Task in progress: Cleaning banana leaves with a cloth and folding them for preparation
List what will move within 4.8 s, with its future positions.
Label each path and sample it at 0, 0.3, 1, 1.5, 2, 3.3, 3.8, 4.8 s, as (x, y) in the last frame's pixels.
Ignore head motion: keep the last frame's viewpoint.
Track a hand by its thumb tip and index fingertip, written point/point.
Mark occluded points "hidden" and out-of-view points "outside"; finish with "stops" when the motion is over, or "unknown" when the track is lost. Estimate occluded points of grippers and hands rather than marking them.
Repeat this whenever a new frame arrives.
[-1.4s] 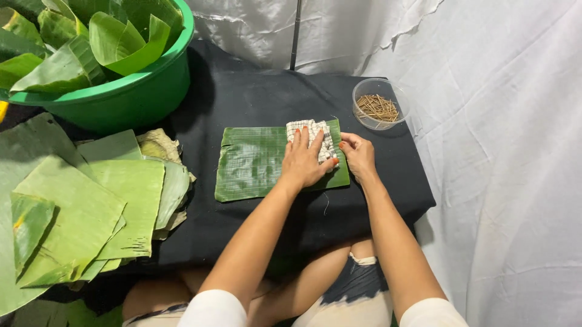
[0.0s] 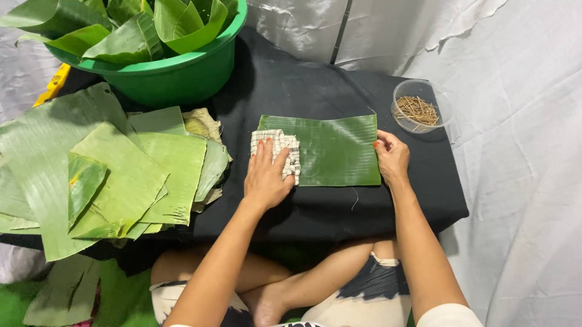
rectangular green banana leaf piece: (316, 151) (312, 152) (315, 150) (312, 151) (311, 150) (313, 143) (317, 124) (309, 138)
white checkered cloth: (276, 154) (343, 148) (281, 128) (331, 149) (312, 151) (398, 150) stops
left hand: (291, 178)/(285, 150) (350, 172)/(350, 146) (292, 149)/(286, 126) (338, 172)/(339, 147) (304, 151)/(298, 125) (253, 145)/(264, 130) (248, 134)/(241, 113) (268, 136)/(257, 133)
right hand: (376, 146)/(375, 132) (375, 146)/(373, 132) (375, 146)/(373, 133) (375, 145)/(373, 132) (366, 146)/(371, 128) (358, 135)/(356, 112) (388, 94)/(384, 87) (285, 176)/(280, 169)

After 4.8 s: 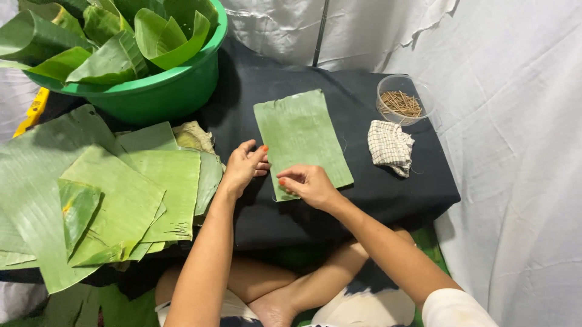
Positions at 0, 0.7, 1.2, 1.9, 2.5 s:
rectangular green banana leaf piece: (303, 144) (299, 144) (305, 150) (310, 150) (304, 168)
left hand: (263, 145)/(251, 143) (262, 163)/(257, 144) (262, 164)/(262, 150) (264, 168)/(273, 155) (271, 160)/(276, 144)
right hand: (284, 182)/(278, 176) (355, 159)/(344, 145) (385, 140)/(384, 136) (358, 128)/(370, 118) (342, 136)/(346, 135)

